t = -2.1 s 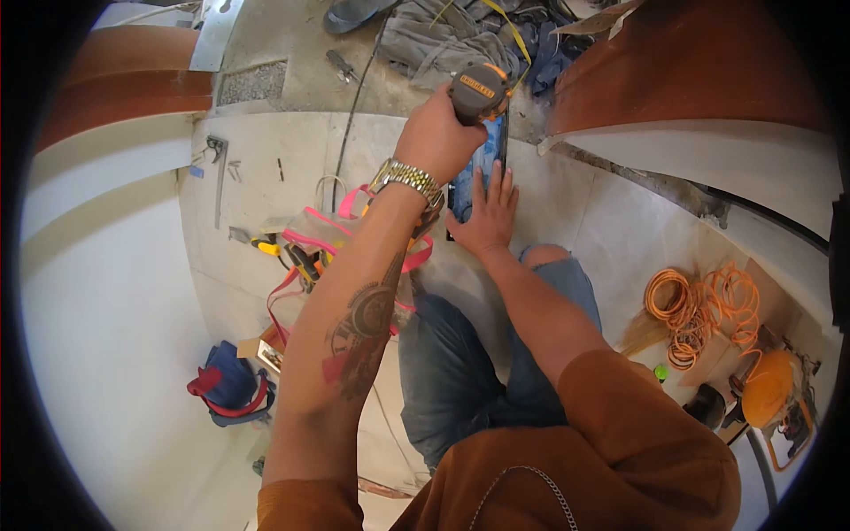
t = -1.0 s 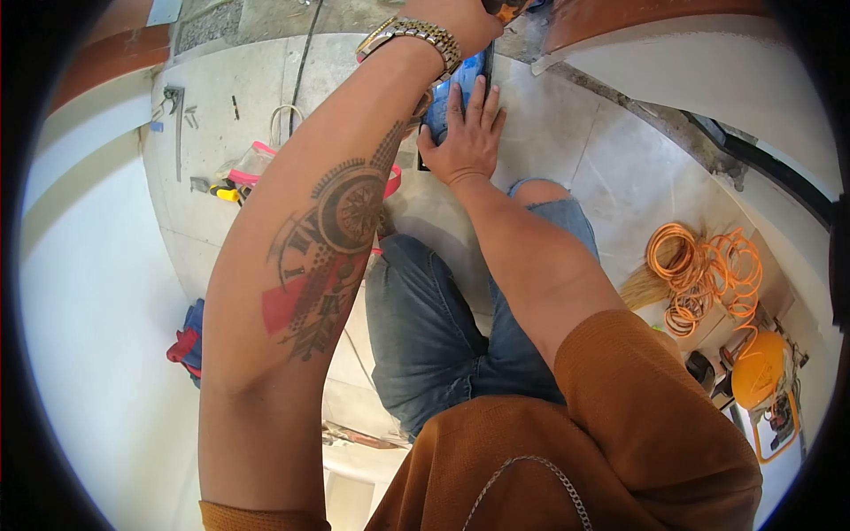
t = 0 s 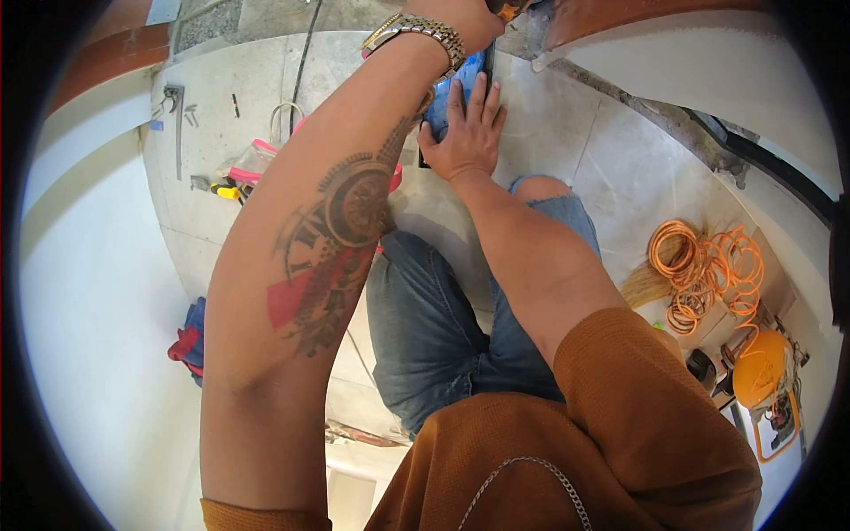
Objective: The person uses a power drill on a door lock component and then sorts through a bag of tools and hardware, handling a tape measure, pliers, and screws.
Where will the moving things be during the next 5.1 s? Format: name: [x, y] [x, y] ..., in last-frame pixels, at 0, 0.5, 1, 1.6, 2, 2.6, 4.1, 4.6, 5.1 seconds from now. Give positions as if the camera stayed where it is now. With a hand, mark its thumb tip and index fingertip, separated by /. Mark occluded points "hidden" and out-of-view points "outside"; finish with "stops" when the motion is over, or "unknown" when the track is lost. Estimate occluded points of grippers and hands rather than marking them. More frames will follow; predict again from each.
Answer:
orange and black cordless drill: [502, 9] outside outside outside outside outside outside outside outside

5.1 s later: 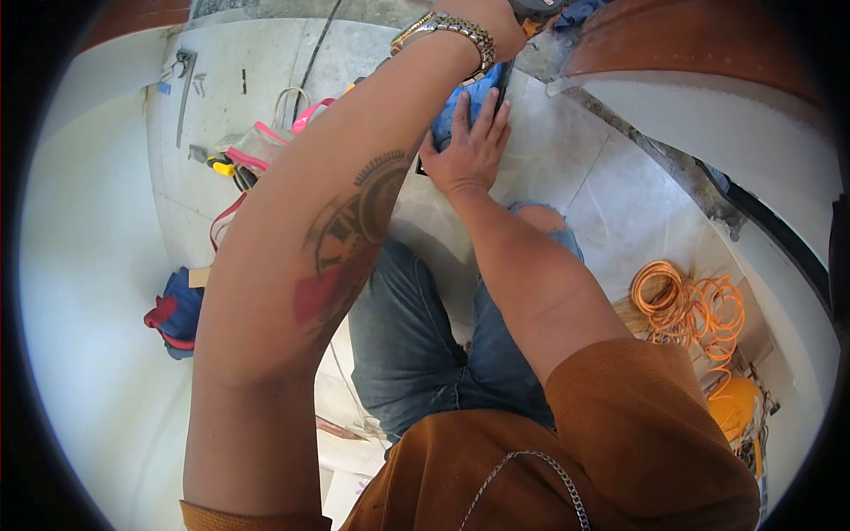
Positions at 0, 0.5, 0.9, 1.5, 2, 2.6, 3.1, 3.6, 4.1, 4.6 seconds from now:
orange and black cordless drill: [534, 12] [550, 14] [538, 22] [534, 23] [534, 24] [536, 24] [532, 29] [243, 298] [290, 485] outside
left hand: [517, 20]/[500, 22] [526, 28]/[508, 28] [519, 24]/[495, 26] [521, 20]/[494, 25] [524, 18]/[499, 21] [521, 26]/[502, 26] [517, 52]/[512, 44] [274, 313]/[246, 266] [308, 497]/[295, 479] outside

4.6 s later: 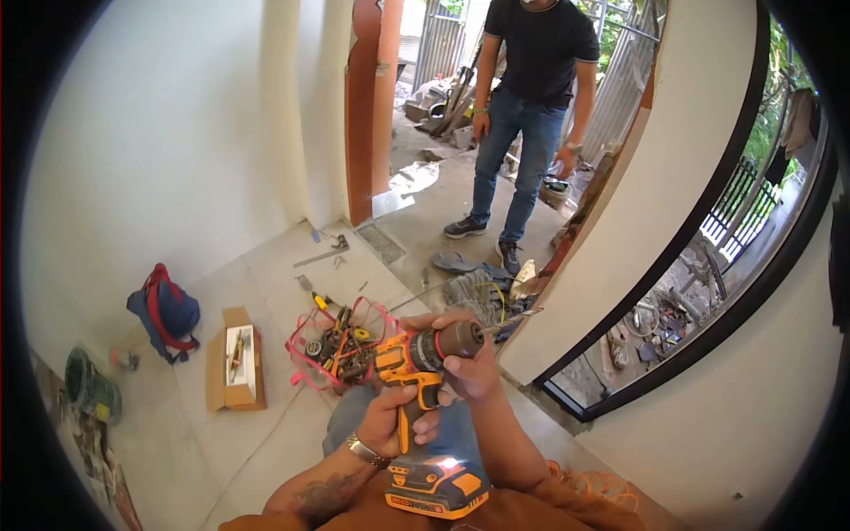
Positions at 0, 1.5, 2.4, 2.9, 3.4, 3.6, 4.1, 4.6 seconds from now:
orange and black cordless drill: [425, 392] [418, 394] [411, 387] [405, 395] [404, 411] [396, 405] stops
long thin drill bit: [515, 317] [486, 319] [428, 358] [407, 374] [396, 368] [365, 351] hidden hidden
left hand: [404, 386]/[434, 384] [417, 387]/[436, 394] [401, 409]/[413, 384] [400, 388]/[405, 381] [396, 379]/[397, 380] [370, 358]/[367, 361] [369, 369]/[364, 372] [371, 387]/[369, 389]
right hand: [443, 359]/[435, 318] [421, 341]/[428, 338] [407, 385]/[411, 377] [399, 401]/[400, 395] [395, 405]/[394, 400] [389, 414]/[394, 409] [396, 410]/[403, 407] [397, 411]/[404, 408]

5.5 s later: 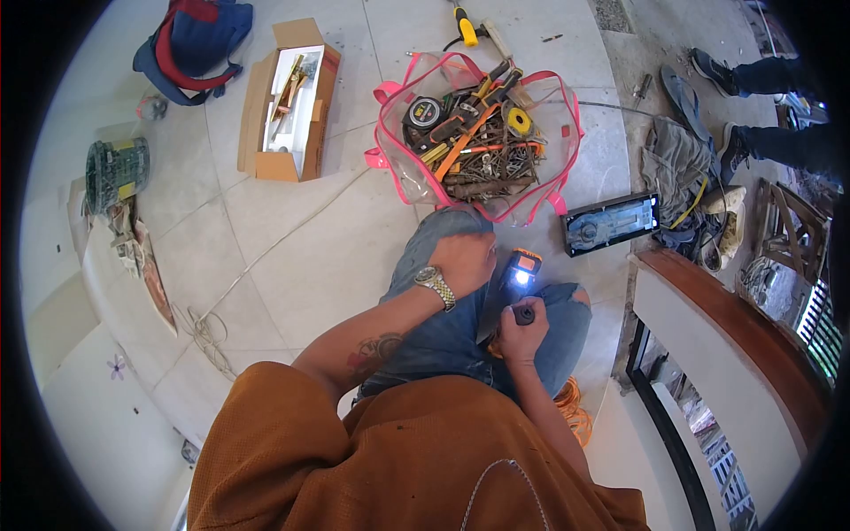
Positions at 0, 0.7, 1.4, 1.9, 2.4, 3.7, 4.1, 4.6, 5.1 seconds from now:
orange and black cordless drill: [515, 293] [517, 293] [516, 293] [517, 293] [518, 291] [534, 288] [536, 288] [530, 293] [536, 297]
long thin drill bit: hidden hidden hidden hidden hidden hidden hidden [550, 183] [599, 179]
rusty metal bar: [490, 186] [488, 186] [496, 190] [493, 136] stops
left hand: [489, 253]/[485, 251] [502, 211]/[497, 201] [473, 202]/[464, 203] [467, 147]/[464, 147] [511, 197]/[510, 193] [534, 172]/[528, 172] [530, 176]/[523, 175] [529, 195]/[526, 187] [583, 200]/[583, 185]

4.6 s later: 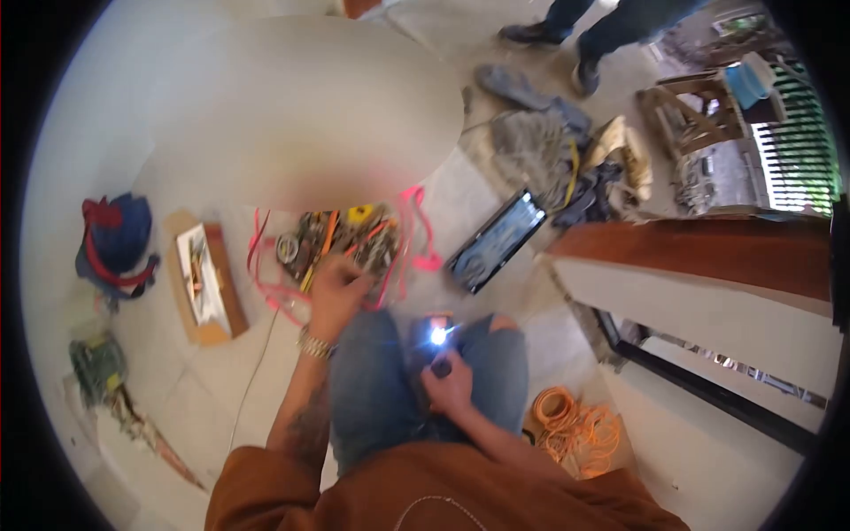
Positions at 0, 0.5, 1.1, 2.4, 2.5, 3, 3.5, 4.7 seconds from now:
long thin drill bit: [373, 263] [461, 214] [467, 208] stops
rusty metal bar: [356, 235] [356, 235] [356, 235] [356, 235] [356, 235] [352, 244] [372, 245] [372, 245]
left hand: [367, 280]/[361, 276] [456, 241]/[451, 228] [353, 306]/[359, 297] [315, 373]/[316, 368] [316, 332]/[316, 319] [370, 280]/[352, 254] [365, 291]/[364, 274] [349, 272]/[348, 271]

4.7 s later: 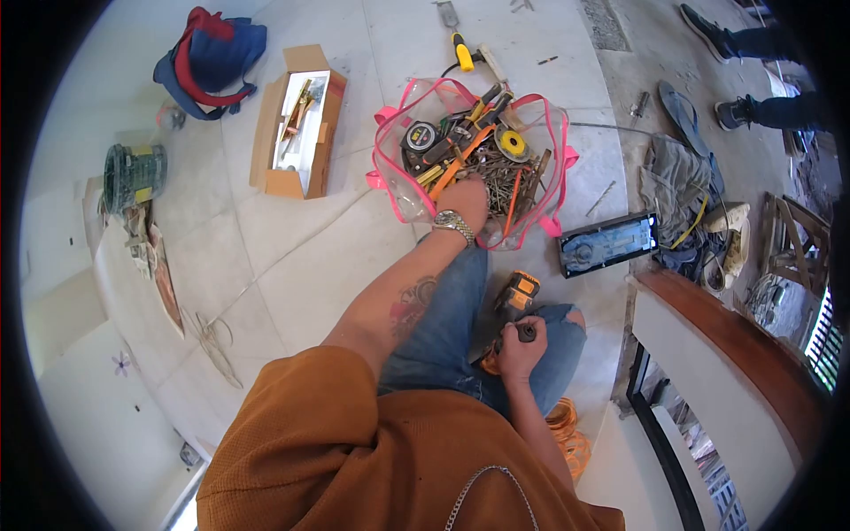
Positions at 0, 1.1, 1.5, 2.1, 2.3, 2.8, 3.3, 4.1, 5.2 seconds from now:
orange and black cordless drill: [514, 313] [541, 316] [532, 318] stops
left hand: [477, 193]/[475, 192] [476, 185]/[472, 179] [473, 238]/[468, 244] [473, 246]/[468, 253] stops
right hand: [512, 324]/[519, 327] [527, 314]/[534, 309] [544, 286]/[549, 282] stops

